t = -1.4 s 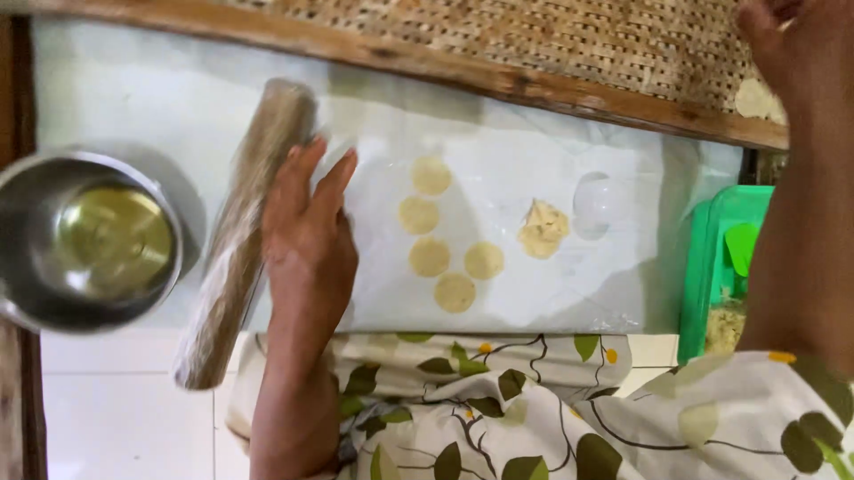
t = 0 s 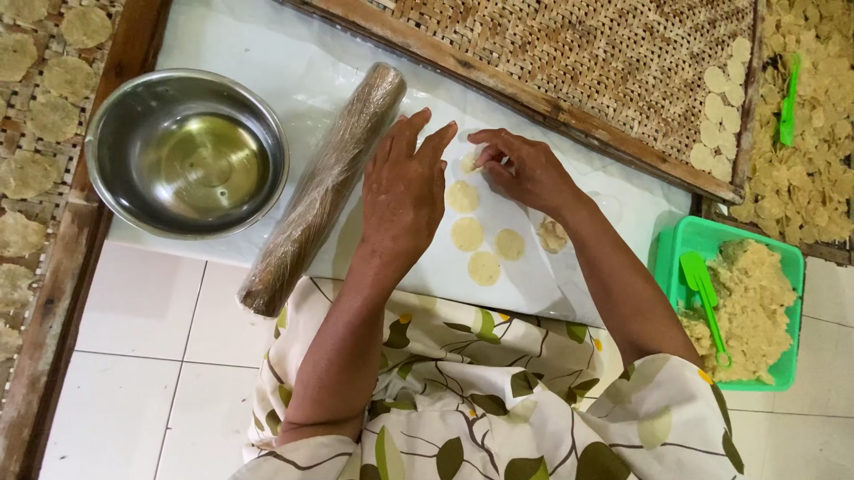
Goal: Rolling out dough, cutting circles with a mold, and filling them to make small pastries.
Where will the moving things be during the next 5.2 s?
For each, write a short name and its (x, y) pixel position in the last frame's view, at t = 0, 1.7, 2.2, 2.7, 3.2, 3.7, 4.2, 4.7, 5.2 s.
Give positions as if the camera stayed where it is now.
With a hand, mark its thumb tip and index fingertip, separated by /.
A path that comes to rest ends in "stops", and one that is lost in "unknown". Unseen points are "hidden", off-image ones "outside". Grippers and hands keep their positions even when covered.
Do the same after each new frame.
left hand: (436, 165)/(451, 129) (407, 193)/(431, 157) (413, 191)/(432, 157) (418, 189)/(439, 155) (416, 192)/(437, 160) (415, 198)/(438, 164) (436, 159)/(471, 118) (435, 158)/(470, 125) (436, 165)/(466, 134)

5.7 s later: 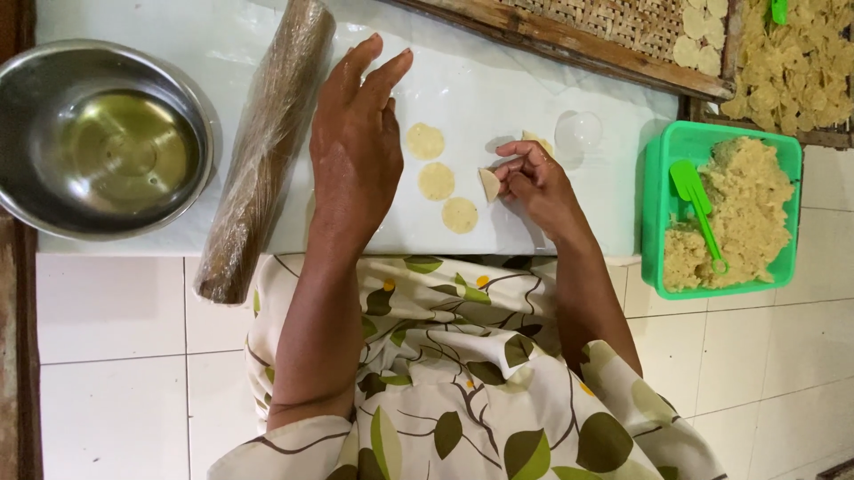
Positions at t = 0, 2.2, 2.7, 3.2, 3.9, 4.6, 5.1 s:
flat round dough circle: (459, 215) (459, 215) (459, 215) (459, 215) (466, 209) (478, 213) (541, 187)
left hand: (387, 105)/(404, 59) (358, 165)/(376, 127) (363, 169)/(384, 134) (412, 108)/(448, 55) (415, 105)/(444, 64) (423, 112)/(450, 73) (430, 111)/(468, 69)
right hand: (509, 179)/(499, 154) outside unknown

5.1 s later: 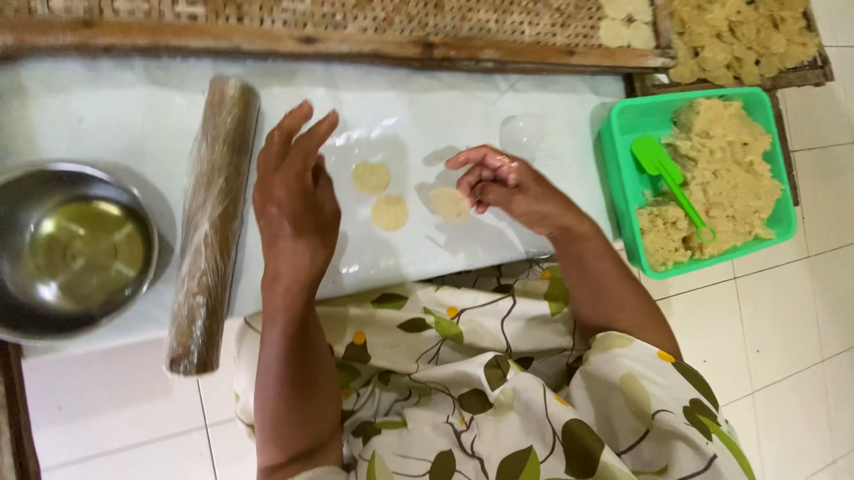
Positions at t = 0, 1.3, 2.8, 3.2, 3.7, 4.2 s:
flat round dough circle: (448, 203) (578, 34) hidden (580, 17) stops
flat round dough circle: (388, 212) (388, 212) (388, 212) (384, 204) (364, 208) (370, 206)
left hand: (313, 165)/(332, 120) (322, 174)/(342, 128) (311, 151)/(327, 108) (305, 153)/(317, 107) stops
right hand: (479, 193)/(456, 163) (607, 30)/(600, 12) (584, 33)/(574, 28) (407, 202)/(408, 189) (380, 217)/(356, 196) (375, 222)/(360, 194)

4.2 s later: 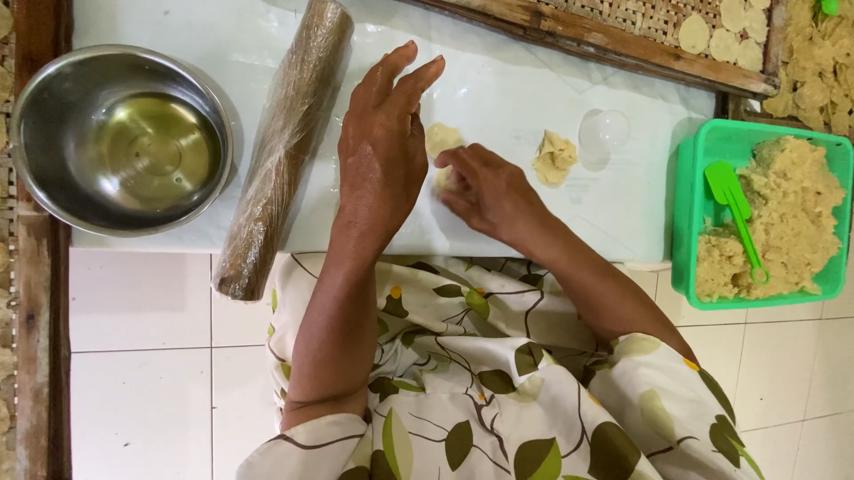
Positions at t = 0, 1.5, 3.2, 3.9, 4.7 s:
flat round dough circle: (447, 179) outside outside stops
flat round dough circle: (443, 140) (443, 140) (443, 140) (435, 129) (456, 110)
left hand: (409, 113)/(436, 68) (419, 126)/(453, 77) (405, 108)/(439, 55) (372, 77)/(396, 23) (386, 85)/(409, 28)
right hand: (446, 196)/(440, 164) outside (752, 27)/outside (442, 150)/(447, 130) (479, 99)/(464, 73)

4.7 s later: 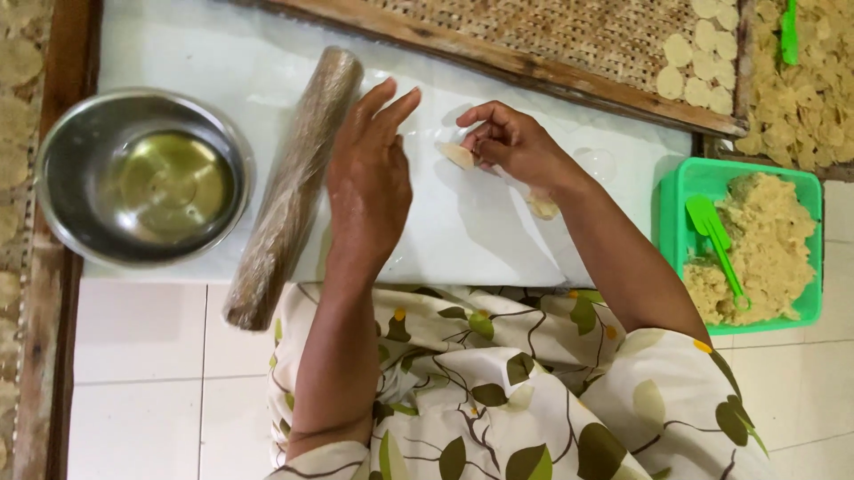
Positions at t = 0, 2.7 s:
left hand: (394, 142)/(416, 95) (412, 136)/(449, 89)

